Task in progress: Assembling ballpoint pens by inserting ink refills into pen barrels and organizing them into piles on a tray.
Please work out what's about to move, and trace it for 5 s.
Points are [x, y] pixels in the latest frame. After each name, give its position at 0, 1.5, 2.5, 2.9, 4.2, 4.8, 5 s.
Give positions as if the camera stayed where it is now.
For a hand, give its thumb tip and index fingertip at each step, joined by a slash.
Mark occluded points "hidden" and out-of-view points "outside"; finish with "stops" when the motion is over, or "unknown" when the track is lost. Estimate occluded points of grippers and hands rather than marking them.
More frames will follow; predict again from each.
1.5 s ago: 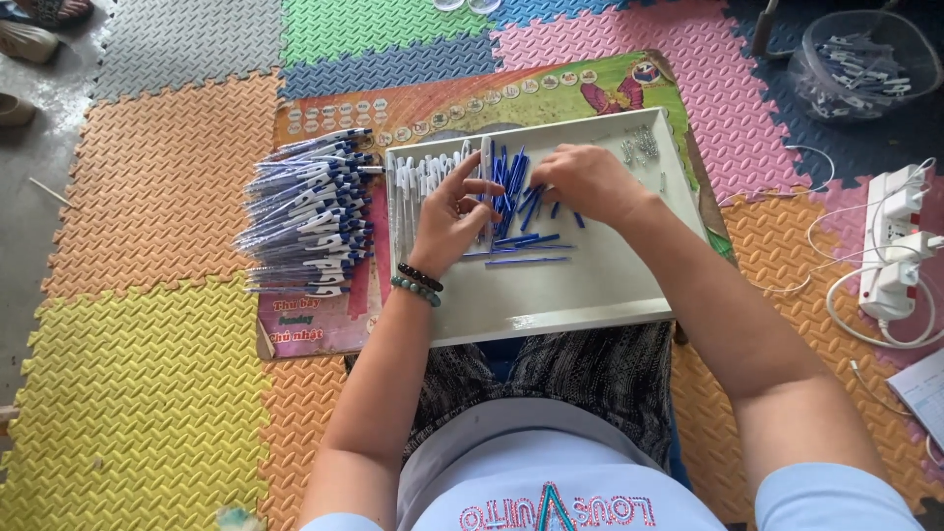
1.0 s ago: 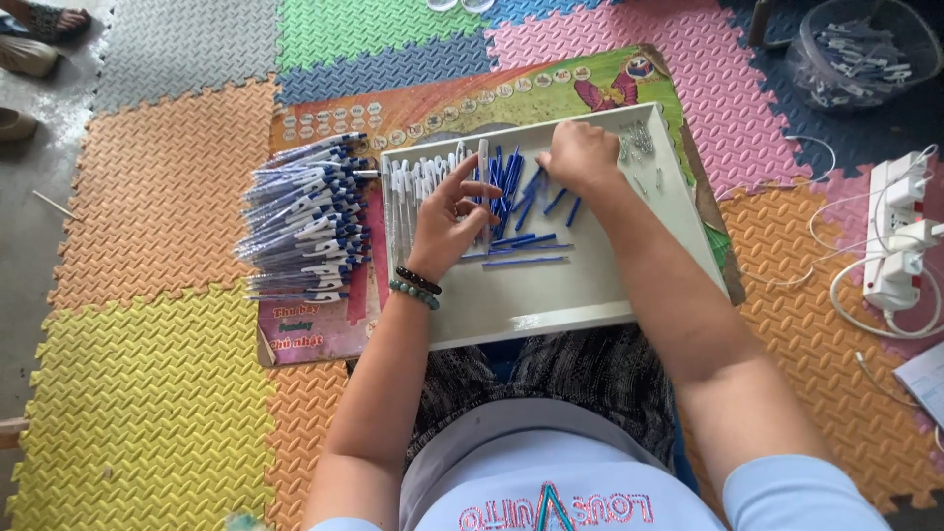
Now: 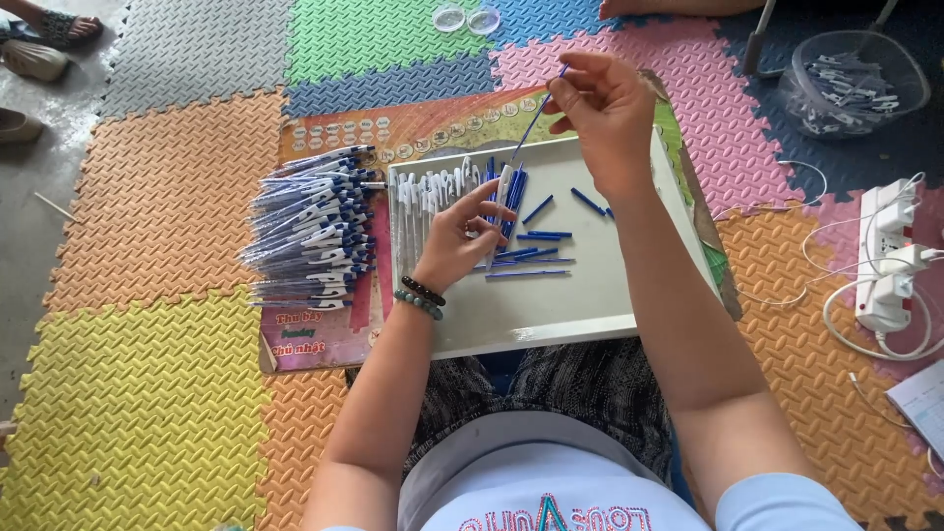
short blue pen plunger: [537, 209] [537, 209] [542, 165] [549, 171] [537, 180] hidden hidden
left hand: [494, 236]/[496, 178] [482, 222]/[482, 169] [493, 236]/[503, 187] [493, 236]/[505, 191] [505, 245]/[518, 196] stops
right hand: [552, 90]/[562, 61] [535, 217]/[532, 210] [545, 160]/[544, 159] [543, 163]/[544, 168] [539, 164]/[537, 156] [537, 169]/[536, 174] [535, 172]/[537, 179]

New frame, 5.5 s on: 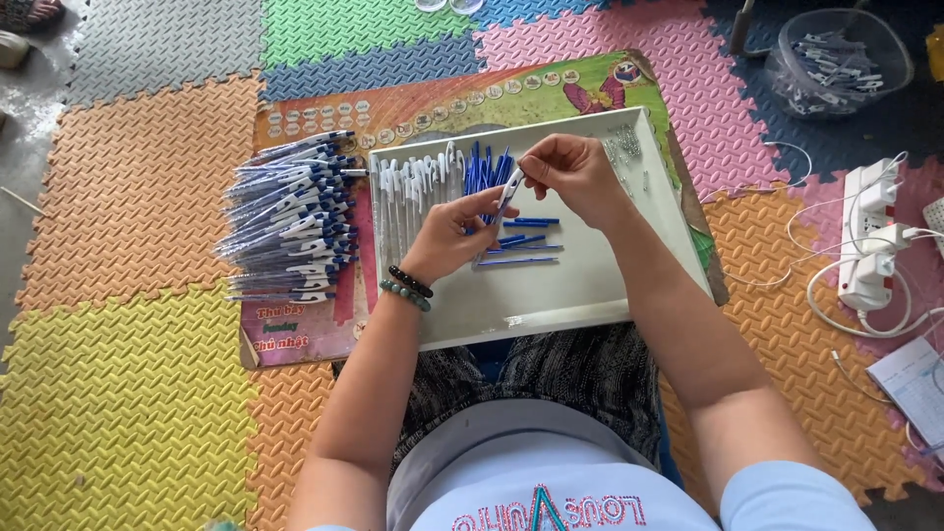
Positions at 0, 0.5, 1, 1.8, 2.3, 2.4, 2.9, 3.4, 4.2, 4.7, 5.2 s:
clear pen barrel with white clip: hidden hidden hidden hidden hidden hidden [499, 187] [515, 200] [460, 163] [454, 154] [490, 186]
thin blue ink refill: hidden hidden hidden hidden hidden hidden hidden hidden hidden [493, 183] [566, 129]
left hand: [492, 231]/[504, 184] [495, 224]/[503, 184] [272, 203]/[275, 188] [362, 203]/[365, 191] [456, 193]/[447, 192] [454, 191]/[450, 191] [504, 198]/[509, 185] [511, 221]/[516, 196] [468, 187]/[466, 167] [465, 176]/[460, 156] [490, 207]/[493, 182]
right hand: [524, 160]/[523, 166] [527, 163]/[524, 163] [540, 145]/[531, 139] [613, 127]/[616, 128] [615, 157]/[617, 160] [602, 152]/[605, 153] [560, 135]/[568, 125] [552, 142]/[561, 137] [506, 198]/[509, 193] [504, 202]/[501, 187] [614, 98]/[607, 95]

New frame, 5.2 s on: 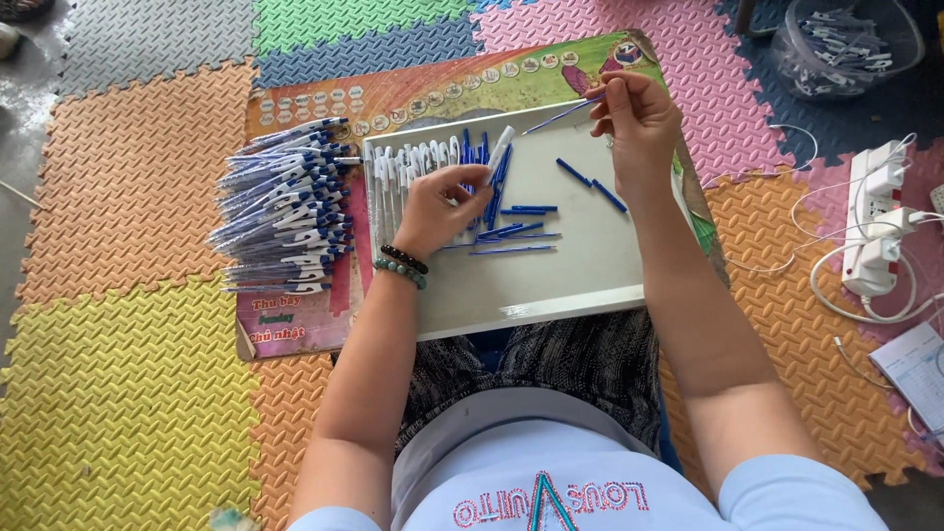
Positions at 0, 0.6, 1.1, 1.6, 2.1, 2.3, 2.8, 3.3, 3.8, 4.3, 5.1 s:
clear pen barrel with white clip: [487, 174] [493, 185] [499, 184] [467, 154] [484, 182] [496, 198] stops
thin blue ink refill: [563, 115] [557, 126] [532, 140] hidden hidden hidden hidden hidden hidden hidden hidden
short blue pen plunger: [534, 208] [534, 208] [534, 208] [534, 208] [546, 150] [560, 137] [544, 147] [537, 151] stops
left hand: [487, 195]/[490, 170] [491, 204]/[498, 182] [496, 209]/[502, 178] [475, 175]/[465, 126] [489, 187]/[488, 152] [501, 207]/[504, 172] [504, 217]/[509, 180] [504, 216]/[510, 180] [504, 214]/[510, 177] [507, 217]/[514, 179] [505, 210]/[511, 170]
right hand: [613, 83]/[606, 80] [588, 98]/[602, 86] [536, 132]/[535, 128] [552, 216]/[551, 194] [550, 159]/[554, 133] [578, 116]/[575, 109] [563, 120]/[562, 116] [551, 128]/[544, 117] [548, 131]/[541, 123] [543, 129]/[528, 119] [540, 135]/[530, 131]

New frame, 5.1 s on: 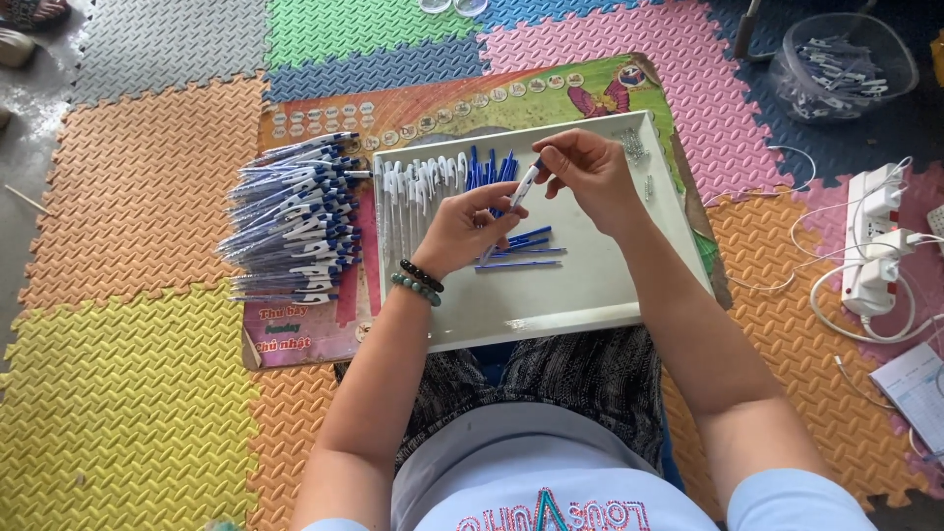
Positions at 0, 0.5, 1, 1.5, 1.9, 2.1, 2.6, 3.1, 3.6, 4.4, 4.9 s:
left hand: [511, 222]/[517, 183] [502, 211]/[510, 179] [502, 211]/[511, 182] [503, 213]/[510, 185] [505, 216]/[513, 186] [506, 211]/[512, 186] [269, 190]/[276, 173] [263, 210]/[280, 194] [398, 181]/[401, 167] [456, 189]/[460, 190] [493, 178]/[493, 158]
right hand: [546, 150]/[536, 146] [541, 154]/[526, 152] [543, 154]/[537, 156] [541, 154]/[538, 163] [543, 156]/[544, 167] [543, 156]/[541, 161] [574, 129]/[565, 136] [587, 119]/[578, 130] [617, 147]/[620, 137] [600, 144]/[596, 132] [579, 143]/[581, 132]

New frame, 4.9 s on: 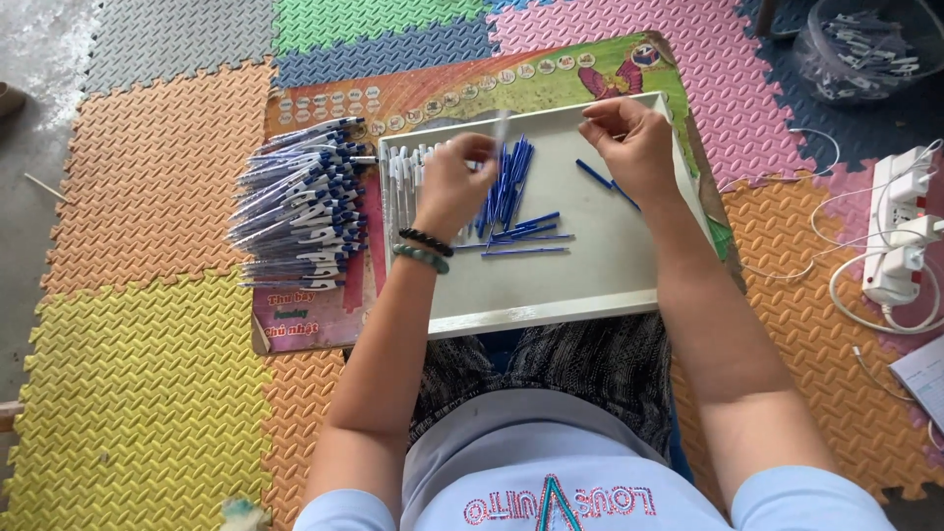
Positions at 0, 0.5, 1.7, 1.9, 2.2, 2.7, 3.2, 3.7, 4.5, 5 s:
clear pen barrel with white clip: [494, 159] [534, 199] [461, 145] [463, 150] [498, 195] [522, 219] [524, 225] [516, 214] [517, 214] [522, 220]
thin blue ink refill: [525, 252] [525, 252] [525, 252] [523, 251] [573, 152] [564, 124] [559, 129] hidden hidden hidden
short blue pen plunger: [593, 174] [593, 174] [593, 174] [593, 174] [593, 174] [593, 174] [593, 174] [593, 174] [565, 142] [552, 145]
left hand: [495, 163]/[495, 142] [533, 202]/[539, 171] [456, 152]/[460, 125] [458, 159]/[463, 129] [499, 196]/[503, 154] [520, 226]/[534, 169] [521, 226]/[534, 172] [520, 217]/[524, 152] [519, 214]/[522, 159] [523, 222]/[533, 170]
right hand: [583, 126]/[585, 115] [560, 134]/[565, 124] [507, 267]/[507, 247] [511, 254]/[524, 244] [571, 125]/[583, 90] [571, 119]/[594, 76] [561, 130]/[581, 82] [585, 127]/[587, 125] [570, 126]/[574, 112] [562, 132]/[562, 117]

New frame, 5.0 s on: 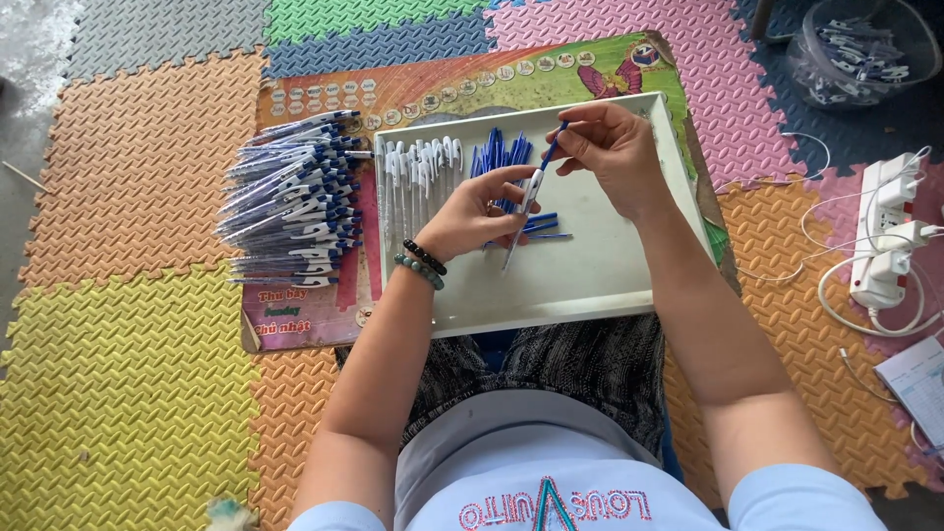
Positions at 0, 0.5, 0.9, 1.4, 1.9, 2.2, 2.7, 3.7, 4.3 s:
clear pen barrel with white clip: [521, 220] [522, 215] [519, 213] [515, 209] [511, 210] [504, 202] hidden hidden hidden
short blue pen plunger: [553, 145] [549, 153] [547, 162] [540, 157] [536, 153] [533, 151] hidden hidden hidden
left hand: [521, 222]/[532, 169] [522, 220]/[532, 177] [520, 215]/[529, 173] [517, 208]/[527, 171] [516, 207]/[524, 169] [508, 199]/[516, 163] [260, 156]/[272, 138] [430, 174]/[435, 162] [485, 185]/[482, 178]
right hand: [563, 132]/[563, 116] [555, 139]/[553, 127] [549, 146]/[547, 138] [548, 152]/[540, 150] [547, 152]/[540, 153] [553, 143]/[549, 131] [560, 133]/[556, 129] [640, 127]/[644, 126] [629, 139]/[633, 139]

